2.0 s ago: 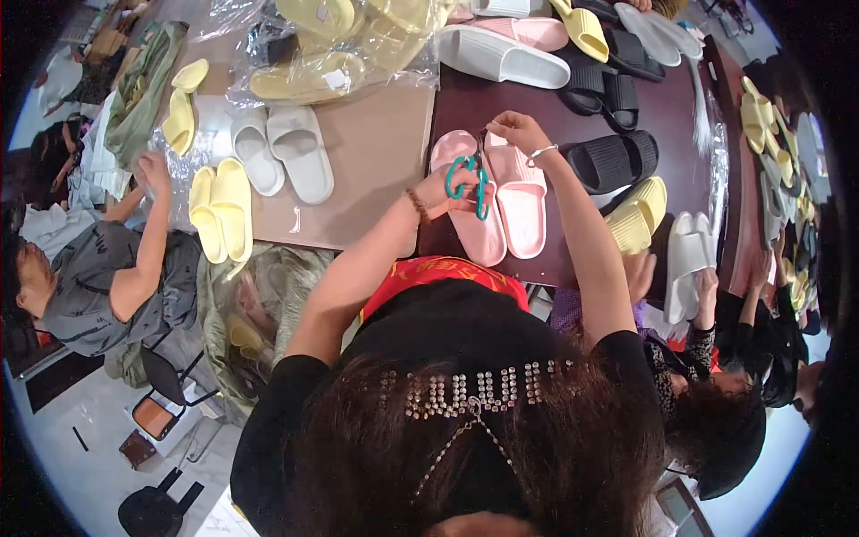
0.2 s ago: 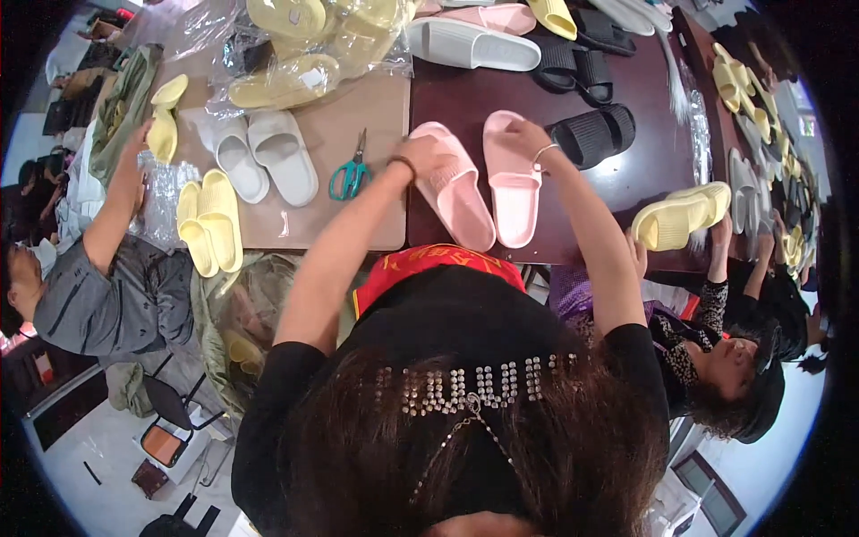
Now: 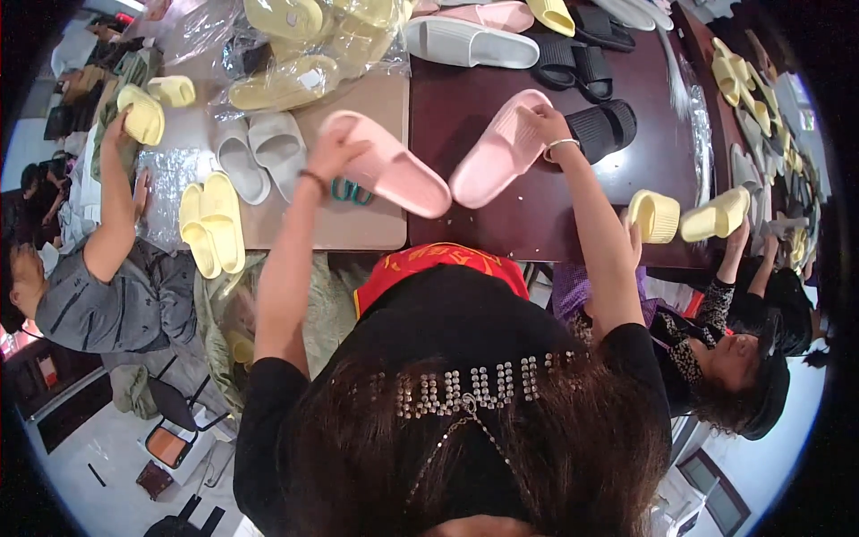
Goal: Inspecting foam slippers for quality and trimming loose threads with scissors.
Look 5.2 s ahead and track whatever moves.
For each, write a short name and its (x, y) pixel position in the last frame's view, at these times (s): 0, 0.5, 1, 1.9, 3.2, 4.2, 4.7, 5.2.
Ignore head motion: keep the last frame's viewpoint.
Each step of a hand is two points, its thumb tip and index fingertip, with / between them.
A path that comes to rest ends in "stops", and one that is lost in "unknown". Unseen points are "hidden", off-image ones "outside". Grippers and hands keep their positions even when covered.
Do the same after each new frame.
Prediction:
pink foam slipper: (387, 164) (350, 180) (419, 195) (571, 155) (625, 161) stops
pink foam slipper: (501, 149) (447, 178) (464, 181) (601, 131) (642, 142) stops
yellow foam slipper: (140, 114) (140, 114) (140, 114) (140, 114) (140, 114) (175, 267) (286, 174) (380, 130)
yellow foam slipper: (172, 91) (172, 91) (172, 91) (172, 91) (172, 91) (333, 179) (413, 160) (476, 183)
left hand: (368, 146)/(359, 132) (313, 175)/(313, 175) (387, 184)/(388, 181) (434, 214)/(442, 206) (365, 221)/(369, 220) (244, 253)/(240, 246) (280, 184)/(276, 172) (339, 111)/(334, 95)
right hand: (517, 112)/(523, 115) (488, 167)/(493, 164) (496, 167)/(504, 156) (594, 161)/(598, 155) (612, 187)/(626, 194) (392, 169)/(395, 154) (491, 128)/(477, 118) (477, 126)/(469, 125)

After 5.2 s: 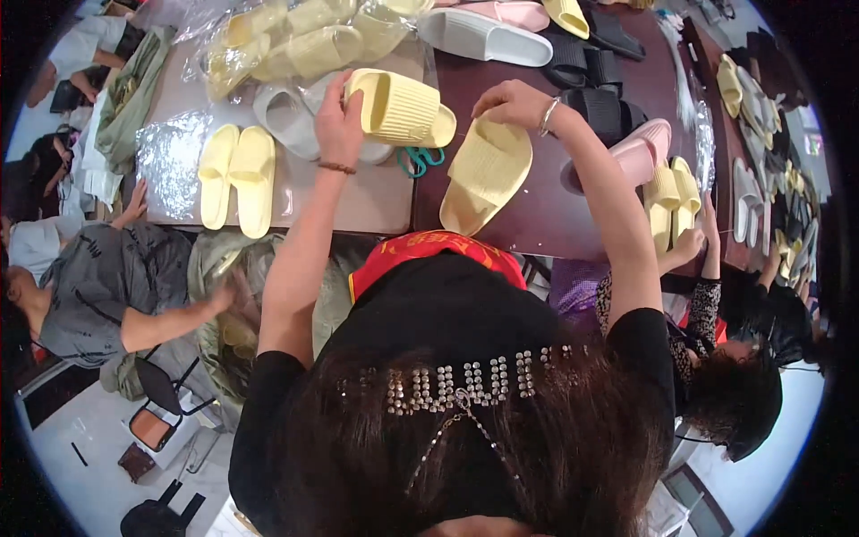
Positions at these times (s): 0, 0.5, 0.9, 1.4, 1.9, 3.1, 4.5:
teal-handled scissors: (419, 157) (416, 152) (415, 150) (413, 148) (423, 166) (435, 212) (481, 175)
yellow foam slipper: (399, 110) (433, 141) (452, 164) (479, 168) (490, 184) (496, 184) (489, 197)
yellow foam slipper: (485, 172) (521, 141) (501, 142) (518, 138) (533, 168) (548, 164) (522, 160)
left hand: (357, 91)/(353, 76) (428, 72)/(436, 67) (458, 128)/(459, 113) (429, 172)/(427, 171) (416, 174)/(413, 153) (432, 218)/(428, 184) (491, 173)/(493, 173)
right hand: (488, 118)/(481, 117) (480, 103)/(471, 101) (514, 161)/(524, 146) (504, 150)/(511, 137) (510, 176)/(518, 155) (511, 178)/(509, 158) (509, 177)/(515, 174)

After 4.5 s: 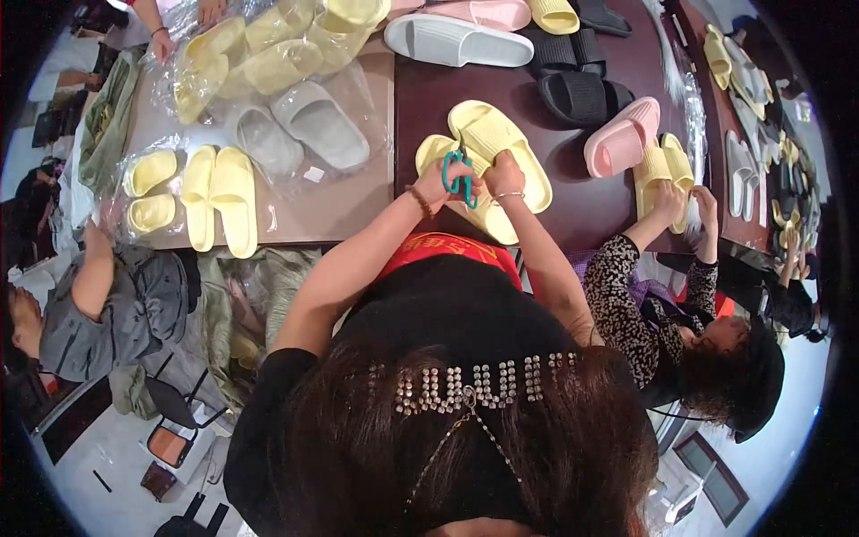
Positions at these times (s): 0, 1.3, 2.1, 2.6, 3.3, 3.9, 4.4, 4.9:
teal-handled scissors: (459, 172) (411, 194) (388, 218) (354, 206) (354, 206) (354, 206) (367, 206) (429, 169)
yellow foam slipper: (470, 192) (673, 102) (639, 90) stops
yellow foam slipper: (501, 153) (698, 98) (662, 91) stops
yellow foam slipper: (200, 196) (200, 196) (200, 196) (200, 196) (260, 160) (437, 136) (437, 136) (454, 181)
yellow foam slipper: (235, 200) (235, 200) (235, 200) (235, 200) (293, 163) (503, 149) (489, 132) (497, 158)
left hand: (470, 169)/(472, 167) (419, 195)/(403, 179) (394, 224)/(381, 202) (279, 199)/(274, 195) (240, 178)/(248, 160) (414, 178)/(410, 171) (362, 218)/(353, 194) (442, 173)/(442, 160)
right hand: (491, 167)/(497, 162) (691, 107)/(687, 104) (544, 47)/(544, 41) (330, 156)/(325, 151) (377, 198)/(375, 156) (521, 152)/(536, 137) (455, 126)/(477, 127) (470, 165)/(487, 165)

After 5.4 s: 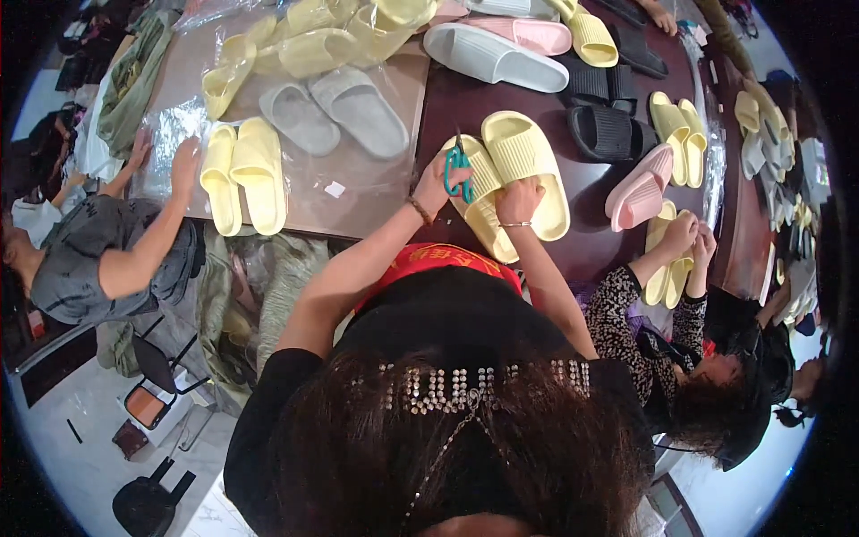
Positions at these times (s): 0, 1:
right hand: (500, 191)/(506, 182) (506, 210)/(510, 189)

